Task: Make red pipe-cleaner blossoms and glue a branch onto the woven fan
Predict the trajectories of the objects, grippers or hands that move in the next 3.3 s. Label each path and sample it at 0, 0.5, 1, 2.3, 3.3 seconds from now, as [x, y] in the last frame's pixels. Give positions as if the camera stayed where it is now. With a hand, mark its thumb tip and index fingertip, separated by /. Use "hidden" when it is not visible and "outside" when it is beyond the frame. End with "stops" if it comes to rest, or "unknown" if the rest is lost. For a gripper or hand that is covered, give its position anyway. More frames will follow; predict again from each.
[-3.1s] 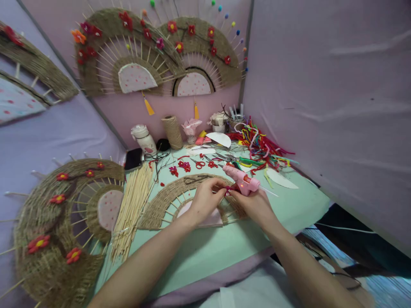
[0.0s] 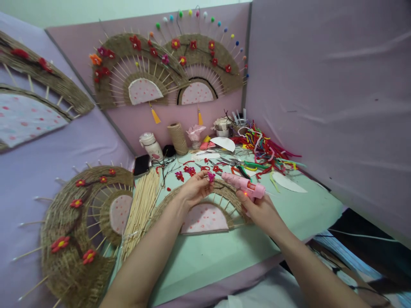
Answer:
pink hot glue gun: [245, 186] [252, 182] [248, 186] stops
magenta pipe-cleaner blossom: [211, 177] [218, 178] [211, 177] [212, 178] [192, 186]
left hand: [215, 178]/[209, 174] [221, 177]/[214, 177] [213, 175]/[209, 174] [214, 176]/[210, 175] [190, 183]/[191, 184]
right hand: [236, 191]/[230, 184] [239, 188]/[236, 177] [240, 188]/[233, 185] [236, 191]/[229, 190] [237, 191]/[228, 181]

